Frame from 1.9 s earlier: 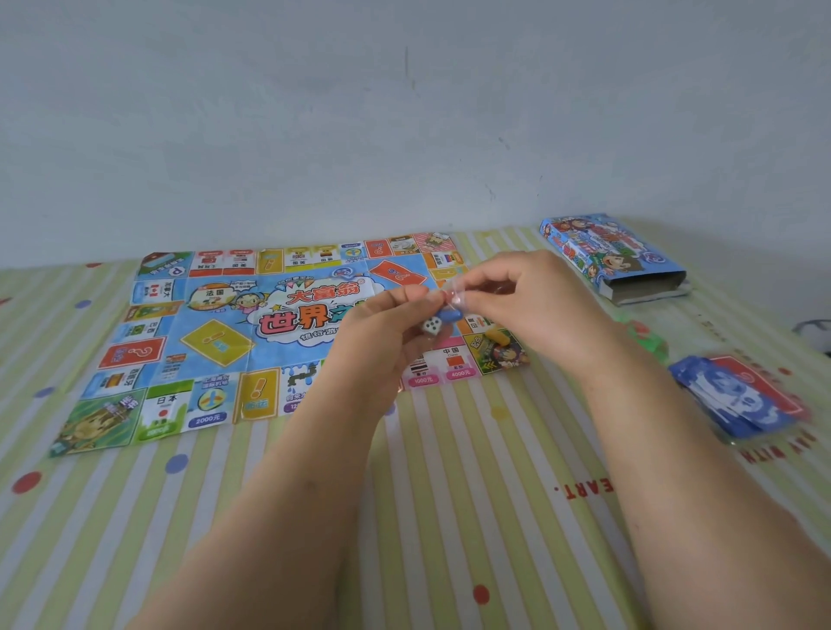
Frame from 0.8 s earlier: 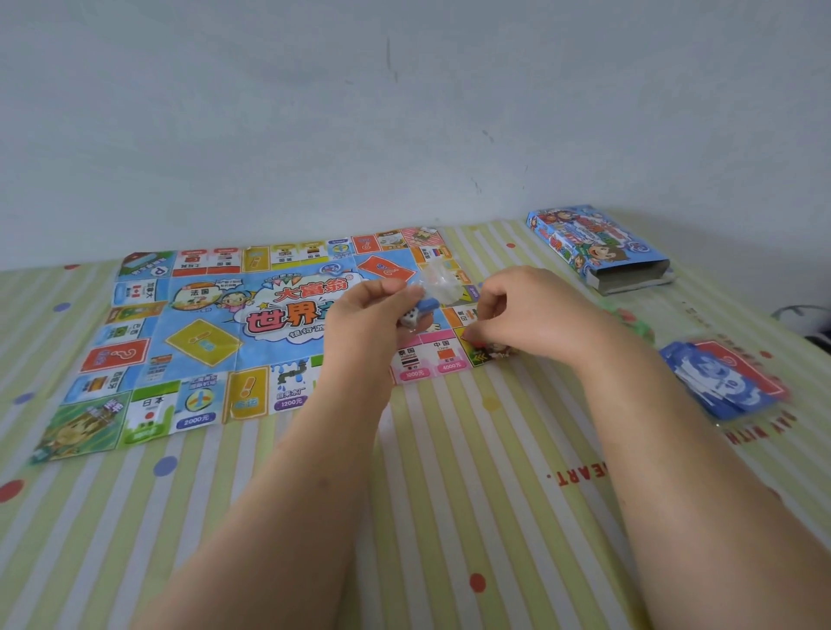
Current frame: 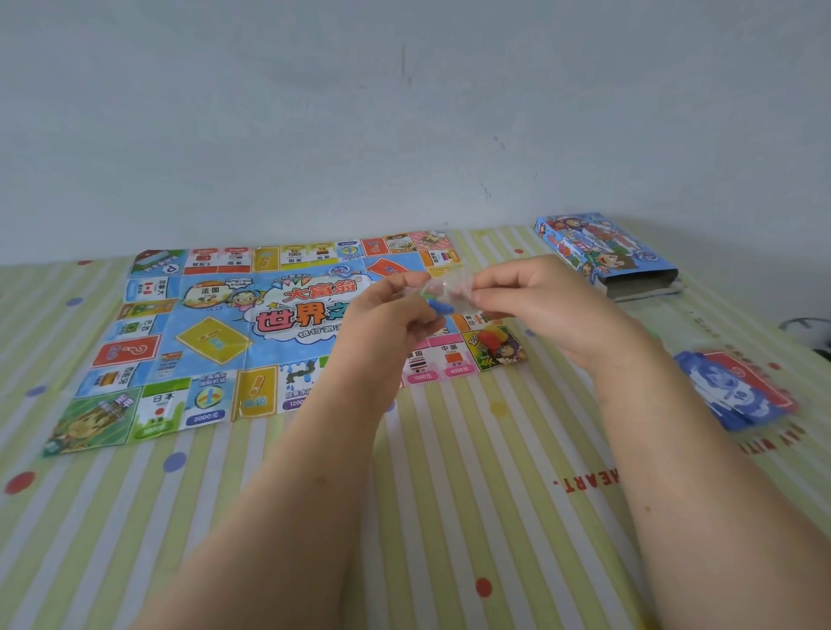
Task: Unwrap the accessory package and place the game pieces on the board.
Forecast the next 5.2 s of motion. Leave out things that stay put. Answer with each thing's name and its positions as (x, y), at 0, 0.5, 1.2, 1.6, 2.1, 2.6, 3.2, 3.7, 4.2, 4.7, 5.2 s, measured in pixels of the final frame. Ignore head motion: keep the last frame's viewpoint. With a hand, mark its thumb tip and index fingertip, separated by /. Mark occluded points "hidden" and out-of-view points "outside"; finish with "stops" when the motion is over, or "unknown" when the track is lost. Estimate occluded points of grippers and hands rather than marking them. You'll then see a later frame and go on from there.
small clear plastic bag: (447, 295) (445, 296) (424, 284) (423, 285) (426, 286) (430, 285) (450, 292) (447, 300) (444, 297) (411, 284) (405, 283)
blue pawn: (440, 307) (437, 305) (476, 281) (483, 316) (490, 356) (478, 346) (486, 345) stops
green pawn: hidden hidden hidden hidden hidden hidden (424, 302) (436, 306) (443, 292) (463, 300) (472, 350)
white die: hidden hidden hidden hidden hidden hidden hidden (438, 321) (435, 318) (395, 312) hidden
left hand: (427, 315)/(432, 284) (427, 315)/(428, 290) (410, 300)/(406, 299) (408, 300)/(405, 297) (412, 302)/(407, 296) (420, 302)/(412, 296) (443, 311)/(424, 292) (431, 313)/(436, 287) (436, 299)/(439, 300) (390, 288)/(392, 297) (386, 287)/(387, 293)
right hand: (469, 294)/(458, 294) (456, 314)/(451, 305) (487, 289)/(487, 280) (479, 338)/(457, 337) (474, 335)/(466, 334) (473, 347)/(479, 342) (471, 284)/(464, 280) (458, 304)/(451, 298) (455, 288)/(450, 283) (477, 293)/(473, 298) (478, 342)/(469, 341)

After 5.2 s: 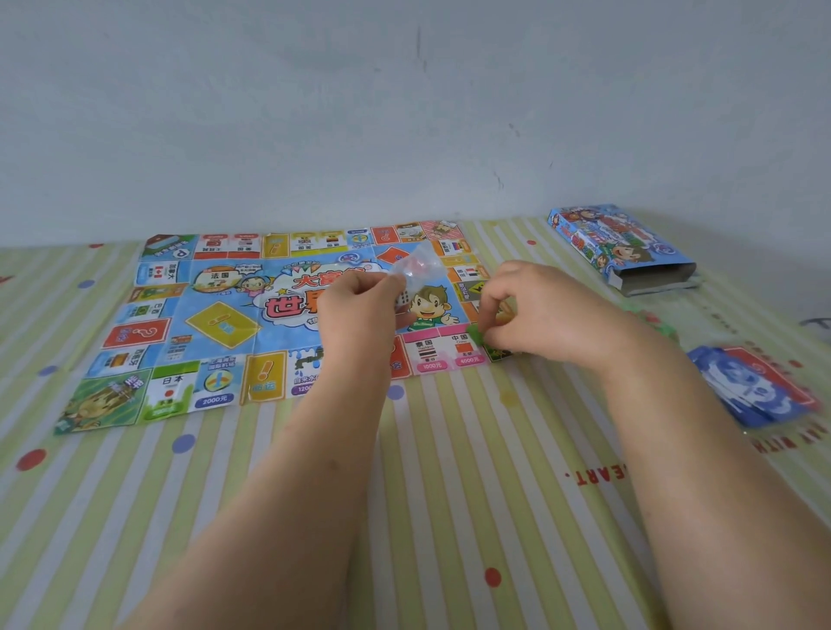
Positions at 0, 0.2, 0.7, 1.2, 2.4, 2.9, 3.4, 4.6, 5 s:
small clear plastic bag: (417, 270) (418, 270) (437, 266) (455, 273) (425, 254) (312, 242) (252, 258) (441, 359) (564, 377)
white die: hidden hidden hidden (445, 281) (454, 254) (375, 254) (334, 283) hidden hidden
left hand: (397, 274)/(398, 280) (398, 274)/(399, 279) (419, 267)/(415, 276) (440, 295)/(442, 276) (406, 267)/(407, 268) (296, 259)/(285, 252) (258, 277)/(254, 271) (450, 285)/(451, 303) (554, 308)/(549, 331)
right hand: (489, 332)/(480, 331) (472, 319)/(453, 318) (489, 297)/(470, 300) (476, 272)/(463, 266) (461, 255)/(460, 235) (375, 257)/(372, 240) (340, 277)/(330, 276) (462, 316)/(458, 324) (590, 350)/(574, 337)

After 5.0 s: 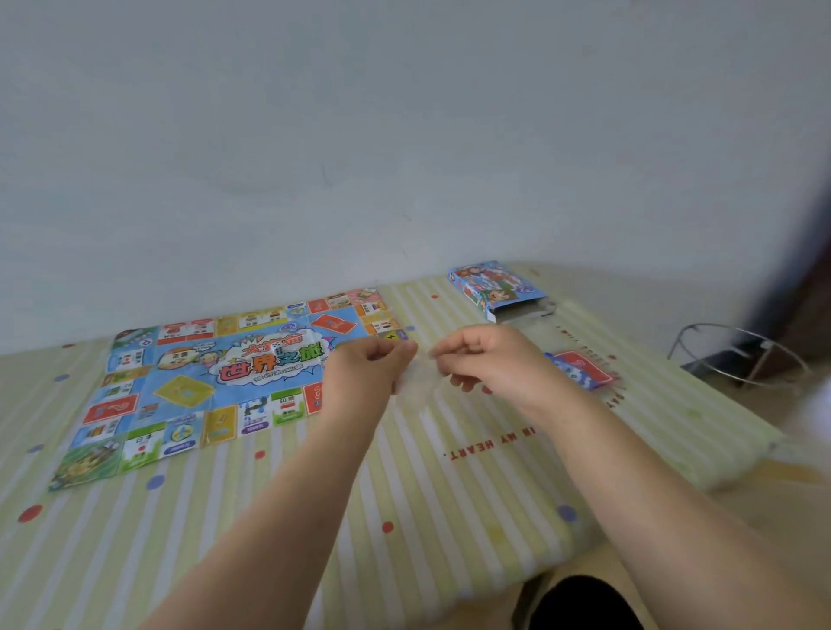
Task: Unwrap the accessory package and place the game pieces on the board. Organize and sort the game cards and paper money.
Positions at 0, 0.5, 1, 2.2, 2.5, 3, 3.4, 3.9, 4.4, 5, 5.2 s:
small clear plastic bag: (418, 381) (541, 326) (551, 337) (518, 341) (518, 341) (518, 341) (518, 341) hidden hidden hidden hidden
stack of red cards: (587, 368) (587, 368) (587, 368) (587, 368) (525, 384) (526, 386) (527, 384) (527, 373) (533, 356) (431, 380) (421, 389)
stack of blue paper money: (570, 374) (570, 374) (570, 374) (503, 387) stops
left hand: (413, 339)/(413, 354) (488, 363)/(500, 354) (532, 385)/(525, 351) (493, 373)/(501, 365) (492, 378)/(502, 376) (493, 378)/(502, 379) (494, 377)/(502, 378) (490, 377)/(500, 378) (486, 357)/(497, 345) (413, 378)/(422, 377) (411, 397)/(410, 388)
right hand: (441, 363)/(432, 356) (561, 319)/(552, 315) (591, 332)/(578, 343) (518, 377)/(506, 380) (536, 382)/(523, 367) (529, 398)/(532, 379) (531, 400)/(535, 390) (529, 392)/(516, 364) (540, 348)/(522, 328) (442, 368)/(428, 366) (437, 380)/(410, 370)

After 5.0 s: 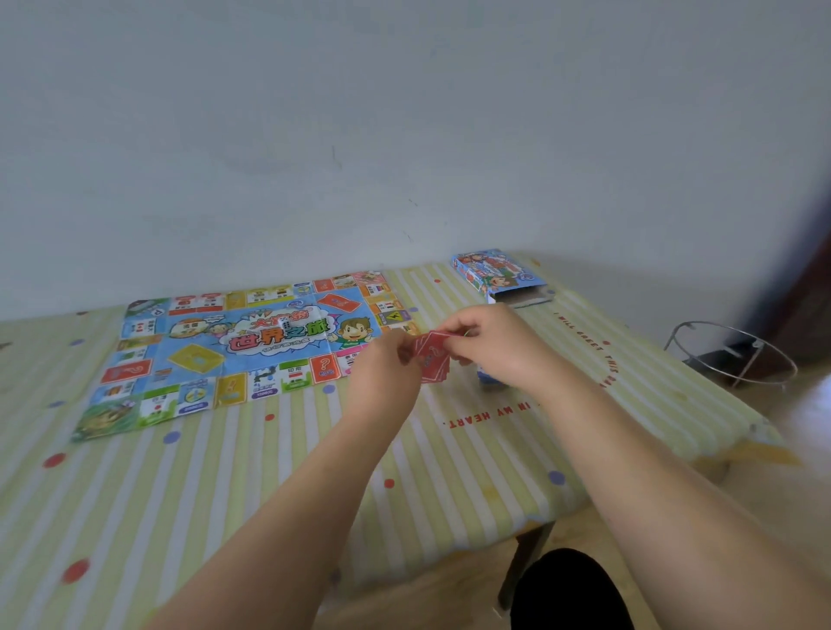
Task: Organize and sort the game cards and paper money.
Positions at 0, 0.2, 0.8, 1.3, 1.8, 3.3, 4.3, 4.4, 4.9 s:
stack of red cards: (432, 356) (423, 364) (437, 348) (484, 360) (486, 364) (459, 348) (408, 366) stops
stack of yellow cards: (531, 369) (531, 369) (531, 369) (525, 364) (523, 367) (481, 306) (403, 344) (403, 345) hidden
left hand: (416, 352)/(425, 350) (414, 370)/(412, 362) (434, 348)/(435, 338) (488, 359)/(487, 342) (488, 364)/(484, 349) (459, 353)/(455, 342) (396, 375)/(404, 353) (398, 375)/(403, 354) (400, 362)/(405, 355)
right hand: (444, 344)/(431, 341) (438, 355)/(413, 345) (515, 328)/(500, 325) (533, 379)/(530, 356) (532, 381)/(526, 357) (497, 299)/(479, 286) (431, 344)/(404, 329) (423, 344)/(403, 328) (442, 323)/(435, 326)

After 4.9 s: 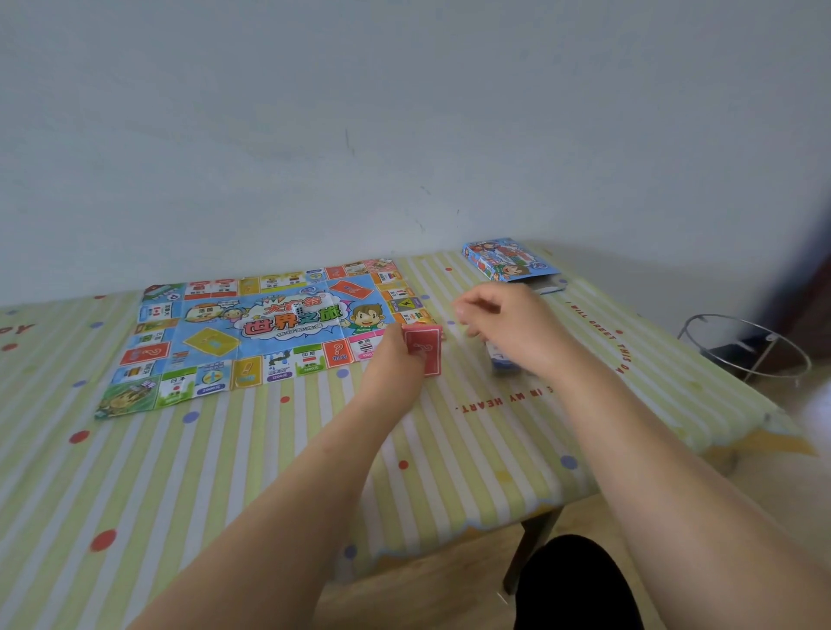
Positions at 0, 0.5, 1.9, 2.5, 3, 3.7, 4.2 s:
stack of red cards: (423, 351) (493, 352) (499, 363) (446, 346) (422, 360) (433, 357) (339, 334)
stack of orange-and-white cards: hidden (537, 351) (544, 332) (471, 316) (424, 334) (433, 339) hidden
left hand: (415, 347)/(419, 340) (490, 352)/(493, 336) (496, 358)/(499, 345) (442, 343)/(445, 334) (416, 360)/(425, 332) (429, 362)/(423, 347) (334, 335)/(362, 330)
right hand: (458, 308)/(450, 311) (542, 358)/(544, 342) (548, 326)/(536, 314) (482, 316)/(474, 299) (459, 352)/(417, 333) (451, 343)/(428, 335) (350, 319)/(340, 315)

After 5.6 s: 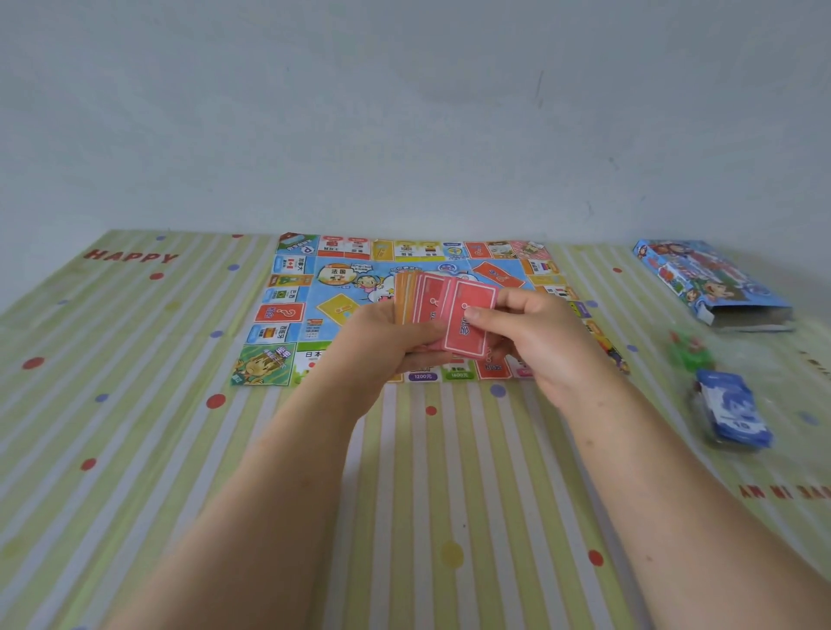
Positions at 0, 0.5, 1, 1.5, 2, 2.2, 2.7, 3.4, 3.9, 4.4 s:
stack of red cards: (461, 317) (465, 318) (470, 323) (443, 334) (444, 330) (452, 321) (508, 264) (490, 266) (499, 271) (499, 271)
stack of yellow cards: (408, 297) (410, 296) (418, 298) (420, 298) (422, 297) (419, 294) (425, 277) (438, 289) (417, 285) (414, 310)
stack of orange-and-white cards: (399, 297) (399, 296) (401, 298) (404, 298) (408, 298) (403, 293) (406, 266) (421, 278) (394, 275) (384, 295)
left hand: (447, 321)/(447, 312) (446, 313)/(448, 310) (441, 318)/(439, 316) (414, 304)/(412, 327) (418, 305)/(418, 330) (419, 306)/(428, 316) (427, 284)/(431, 282) (440, 294)/(443, 292) (426, 292)/(422, 291) (415, 322)/(419, 318)
right hand: (464, 312)/(463, 307) (466, 313)/(464, 307) (463, 315)/(460, 309) (445, 325)/(443, 320) (459, 315)/(449, 320) (463, 308)/(454, 315) (514, 256)/(501, 250) (502, 267)/(493, 259) (499, 227)/(483, 220) (416, 296)/(427, 302)

